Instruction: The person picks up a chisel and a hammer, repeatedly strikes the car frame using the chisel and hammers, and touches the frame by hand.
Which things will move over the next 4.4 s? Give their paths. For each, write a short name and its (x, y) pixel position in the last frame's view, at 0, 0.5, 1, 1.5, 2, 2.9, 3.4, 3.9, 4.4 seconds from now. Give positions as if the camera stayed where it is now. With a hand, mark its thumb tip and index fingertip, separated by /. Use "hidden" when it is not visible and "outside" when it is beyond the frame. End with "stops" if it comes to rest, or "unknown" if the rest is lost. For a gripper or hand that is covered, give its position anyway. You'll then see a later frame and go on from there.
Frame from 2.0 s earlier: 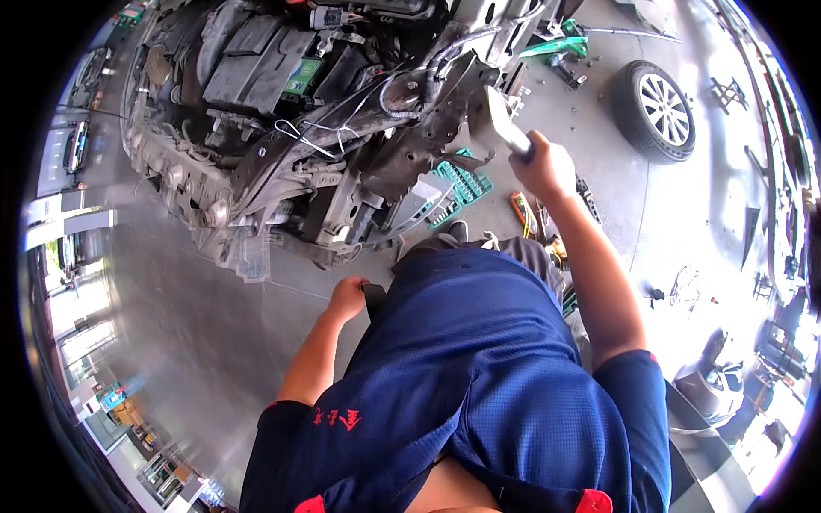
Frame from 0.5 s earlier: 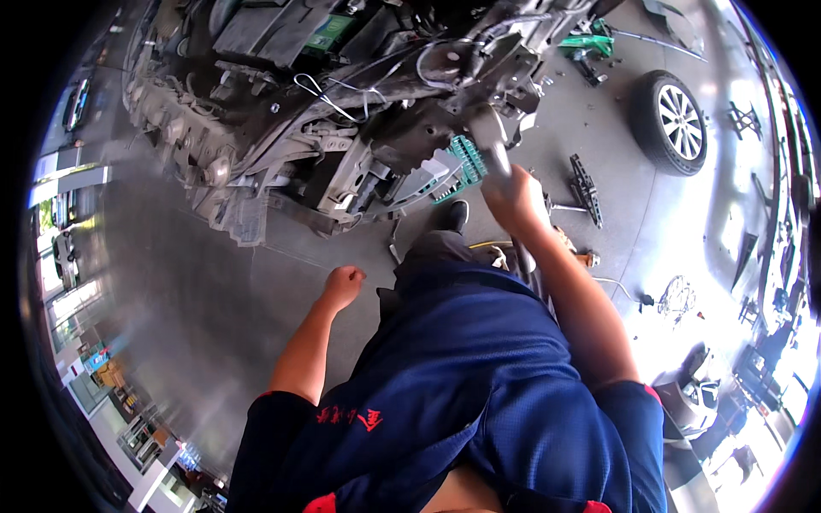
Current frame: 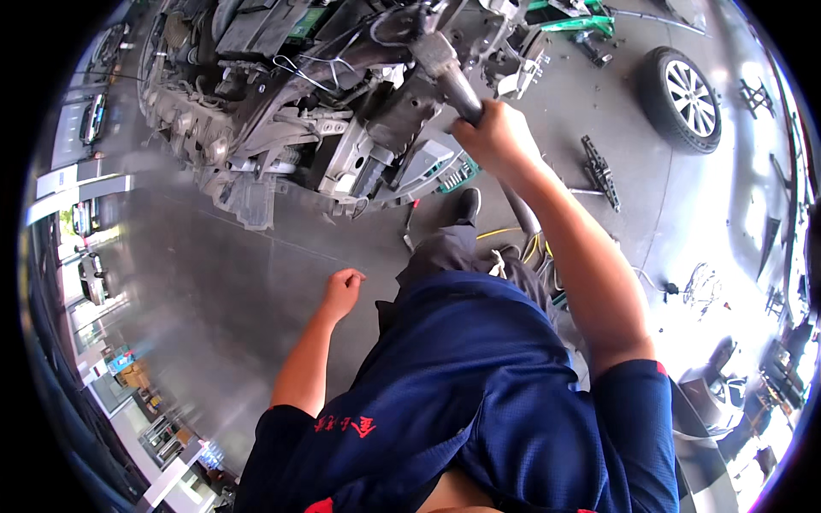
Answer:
sledgehammer with metal pipe handle: (467, 103) (543, 209) (539, 298) (535, 279) (547, 288) (559, 252) (564, 254) (568, 223) (585, 206)
flat steel chisel: hidden (530, 234) (523, 231) (506, 250) (564, 263) (552, 90) (551, 93) (541, 94) (546, 87)
left hand: (360, 277)/(365, 279) (353, 299)/(358, 299) (524, 294)/(534, 291) (549, 308)/(569, 280) (554, 272)/(562, 263) (546, 93)/(557, 89) (549, 94)/(557, 93) (537, 91)/(546, 92) (540, 86)/(552, 86)
right hand: (465, 129)/(482, 131) (533, 216)/(533, 222) (562, 283)/(540, 282) (550, 273)/(530, 270) (565, 269)/(544, 252) (554, 253)/(550, 249) (548, 259)/(545, 248) (568, 206)/(565, 204) (600, 180)/(587, 184)

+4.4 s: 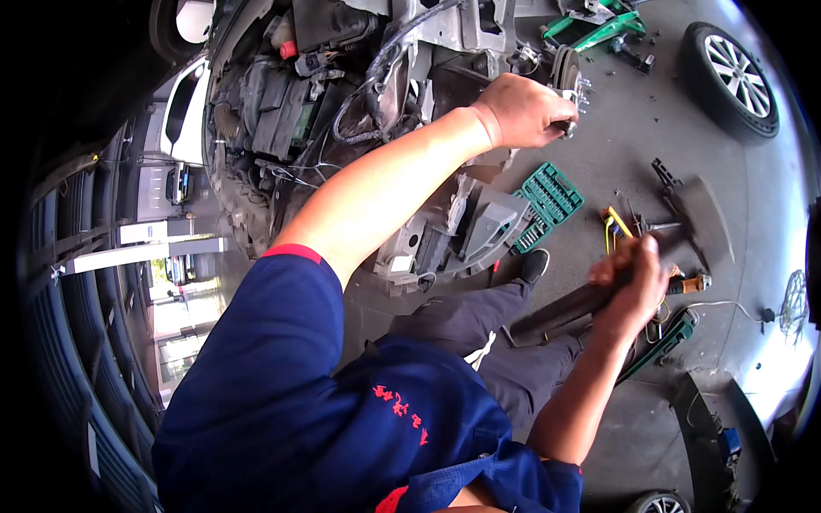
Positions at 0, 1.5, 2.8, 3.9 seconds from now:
sledgehammer with metal pipe handle: (629, 276) (654, 324) (636, 330) (632, 298)
flat steel chisel: (562, 126) (555, 123) (557, 117) (546, 121)
right hand: (644, 236)/(630, 245) (680, 304)/(677, 290) (647, 305)/(641, 307) (625, 286)/(626, 284)

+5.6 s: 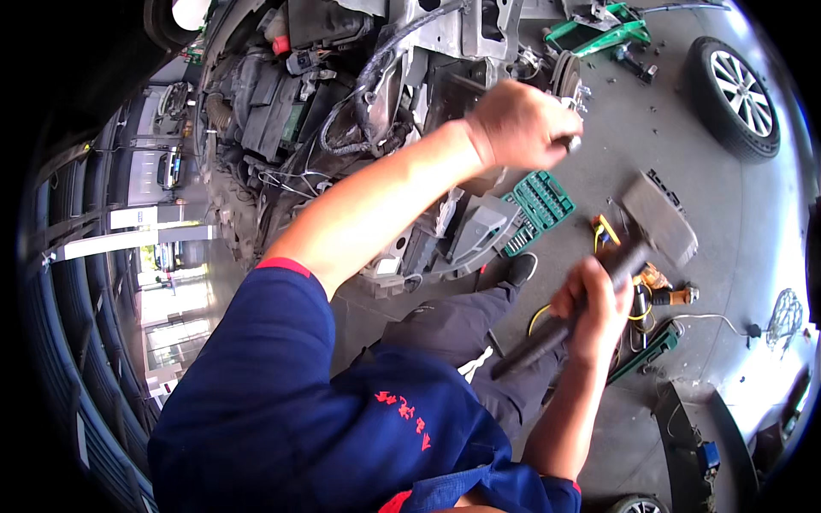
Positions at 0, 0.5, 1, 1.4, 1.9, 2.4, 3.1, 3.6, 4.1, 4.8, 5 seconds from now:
sledgehammer with metal pipe handle: (607, 280) (610, 391) (671, 349) (688, 350) (672, 321) (655, 316) (621, 290) (640, 263) (642, 258) (660, 238) hidden
flat steel chisel: (567, 141) (612, 365) hidden hidden hidden hidden hidden (631, 252) (629, 241) (622, 211) (532, 97)
left hand: (561, 150)/(574, 144) (583, 423)/(599, 425) (607, 486)/(621, 484) outside outside (541, 464)/(543, 448) (523, 348)/(521, 350) (508, 335)/(507, 339) (515, 338)/(513, 340) (434, 216)/(435, 225) (437, 173)/(450, 185)
right hand: (592, 263)/(592, 270) (633, 369)/(618, 368) (691, 330)/(685, 333) (715, 342)/(705, 339) (700, 313)/(688, 309) (671, 286)/(663, 289) (612, 302)/(616, 308) (644, 250)/(644, 262) (635, 261)/(642, 265) (618, 219)/(616, 226) (543, 109)/(544, 115)

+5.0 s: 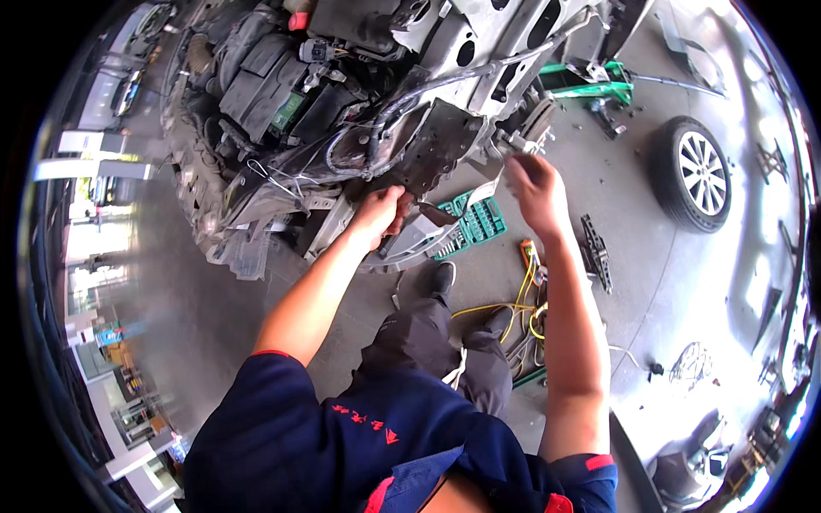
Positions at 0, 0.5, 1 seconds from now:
flat steel chisel: (505, 151) (520, 124) hidden
left hand: (401, 189)/(410, 202) (420, 185)/(422, 198) (430, 200)/(406, 200)
right hand: (511, 165)/(510, 168) (479, 132)/(490, 151) (471, 129)/(480, 145)

